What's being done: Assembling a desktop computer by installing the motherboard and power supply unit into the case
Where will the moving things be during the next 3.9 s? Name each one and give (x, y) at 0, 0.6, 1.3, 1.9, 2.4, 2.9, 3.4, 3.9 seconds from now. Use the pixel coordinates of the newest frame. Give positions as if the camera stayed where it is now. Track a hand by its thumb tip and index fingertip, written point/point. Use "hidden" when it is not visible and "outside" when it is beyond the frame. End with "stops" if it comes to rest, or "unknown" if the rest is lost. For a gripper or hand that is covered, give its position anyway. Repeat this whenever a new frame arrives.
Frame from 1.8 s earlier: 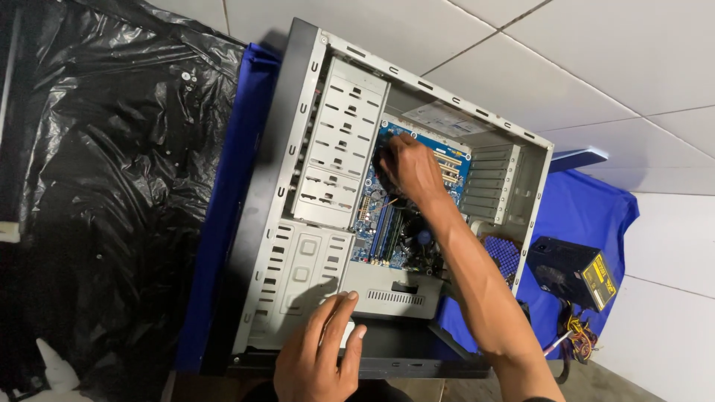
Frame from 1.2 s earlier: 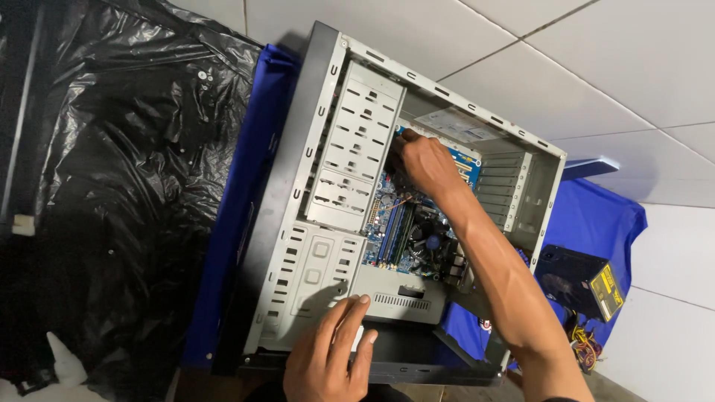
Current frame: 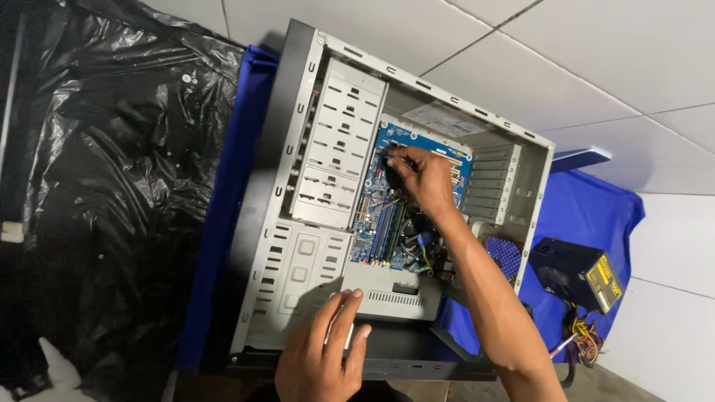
left hand: (365, 323)/(358, 294) (364, 324)/(358, 294) (366, 324)/(358, 293) (365, 325)/(358, 294) (367, 322)/(358, 292) (368, 321)/(359, 291) (368, 324)/(359, 287) (276, 234)/(224, 182)
right hand: (390, 162)/(390, 153) (392, 159)/(393, 157) (384, 158)/(389, 157) (387, 164)/(391, 155) (386, 163)/(392, 157) (405, 162)/(392, 154) (388, 164)/(392, 152) (484, 258)/(491, 254)

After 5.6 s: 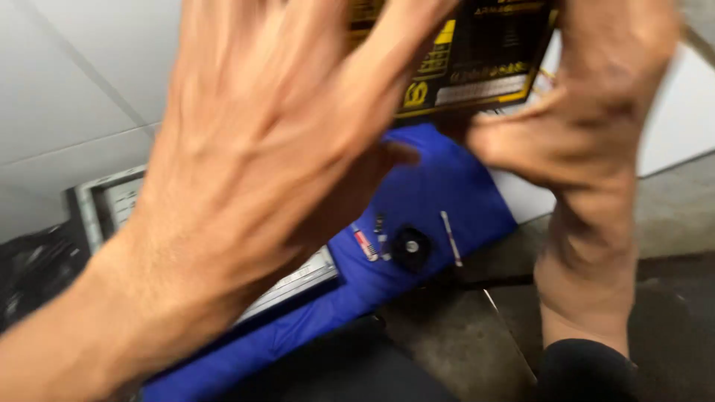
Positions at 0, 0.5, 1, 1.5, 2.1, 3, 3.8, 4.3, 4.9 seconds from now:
black power supply with yellow label and cables: (458, 56) (34, 268) (65, 292) (228, 324) (221, 314) (267, 215) (207, 305) (274, 239) (293, 222)
right hand: (498, 83)/(542, 4) (277, 313)/(274, 285) (259, 283)/(262, 256) (161, 103)/(164, 108) (244, 151)/(249, 120) (271, 54)/(231, 28) (90, 183)/(73, 154) (242, 221)/(284, 173) (324, 140)/(308, 152)

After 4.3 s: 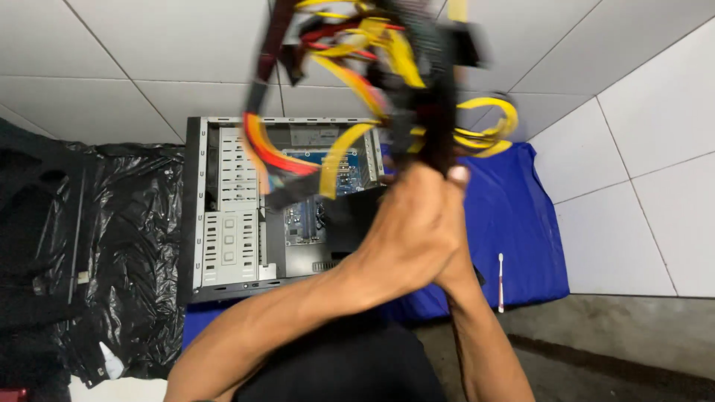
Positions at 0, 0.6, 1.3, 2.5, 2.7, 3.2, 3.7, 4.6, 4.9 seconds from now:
black power supply with yellow label and cables: (357, 223) (371, 215) (372, 216) (373, 191) (373, 199) (343, 218) (347, 245) (353, 263) (357, 254)
left hand: (467, 177)/(452, 194) (350, 261)/(347, 170) (369, 262)/(339, 175) (290, 257)/(277, 248) (260, 249)/(241, 183) (266, 246)/(265, 231) (319, 248)/(317, 251) (340, 260)/(337, 261) (318, 263)/(319, 267)
right hand: (403, 202)/(449, 171) (467, 151)/(447, 156) (477, 145)/(456, 145) (380, 234)/(387, 160) (389, 240)/(378, 171) (362, 257)/(348, 204) (359, 267)/(341, 230) (278, 205)/(268, 191) (323, 195)/(326, 188)

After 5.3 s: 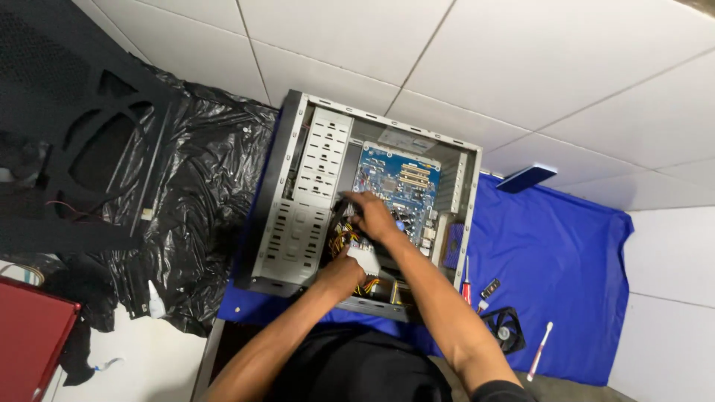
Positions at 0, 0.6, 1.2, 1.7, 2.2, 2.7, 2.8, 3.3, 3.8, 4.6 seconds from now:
left hand: (356, 281)/(358, 280) (349, 275)/(352, 272) (359, 197)/(352, 194) (354, 205)/(351, 202) (359, 195)/(357, 195) (358, 204)/(357, 206) (357, 201)/(356, 203) (371, 200)/(373, 188) (274, 268)/(279, 253) (258, 260)/(222, 244)
right hand: (353, 218)/(344, 194) (364, 216)/(375, 220) (368, 221)/(367, 216) (355, 215)/(366, 210) (365, 216)/(363, 207) (352, 215)/(354, 208) (351, 215)/(353, 209) (347, 219)/(352, 219) (325, 253)/(332, 242) (482, 341)/(525, 317)

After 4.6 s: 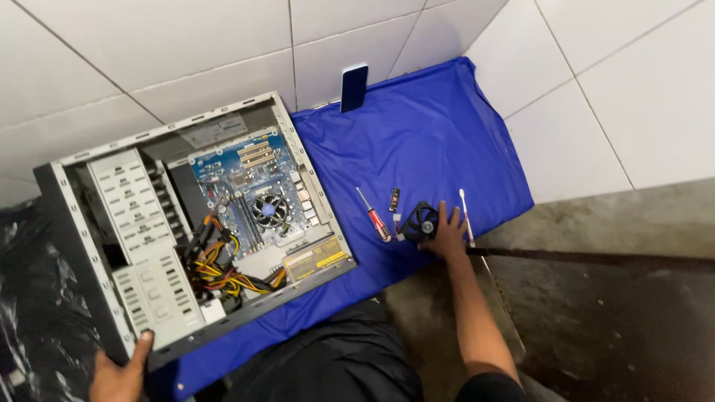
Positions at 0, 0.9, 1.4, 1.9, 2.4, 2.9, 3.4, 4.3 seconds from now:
black case fan: (423, 226) (473, 113) (224, 179) (313, 202) (310, 195) (306, 184) (309, 186) (316, 189)
left hand: (148, 335)/(108, 345) (263, 347)/(247, 293) (271, 214)/(254, 194) (311, 203)/(312, 199) (321, 191)/(301, 181) (327, 189)/(298, 182) (316, 198)/(304, 188) (316, 193)/(302, 183)
right hand: (418, 246)/(437, 201) (442, 214)/(423, 168) (252, 178)/(248, 161) (344, 206)/(338, 198) (349, 232)/(343, 225) (354, 234)/(347, 228) (356, 238)/(348, 232) (353, 221)/(348, 212)

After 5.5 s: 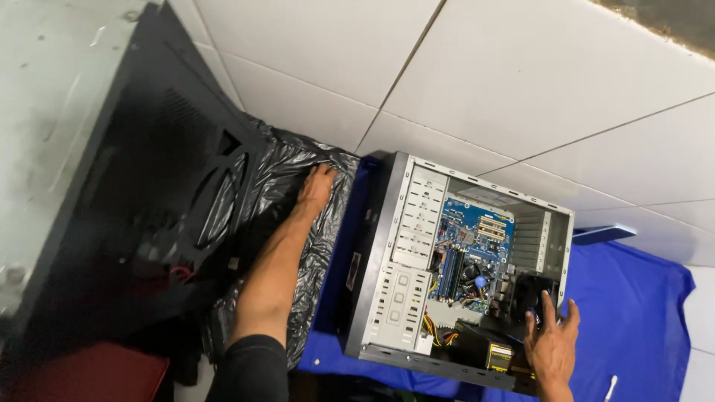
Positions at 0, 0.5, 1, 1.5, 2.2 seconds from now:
black case fan: (534, 299) (531, 293) (533, 294) (506, 287) (506, 287)
left hand: (328, 182)/(336, 174) (320, 182)/(333, 180) (316, 163)/(317, 160) (321, 183)/(324, 175) (319, 185)/(326, 170)
right hand: (530, 315)/(545, 293) (527, 309)/(551, 289) (526, 312)/(553, 291) (523, 299)/(553, 279) (340, 184)/(337, 183)

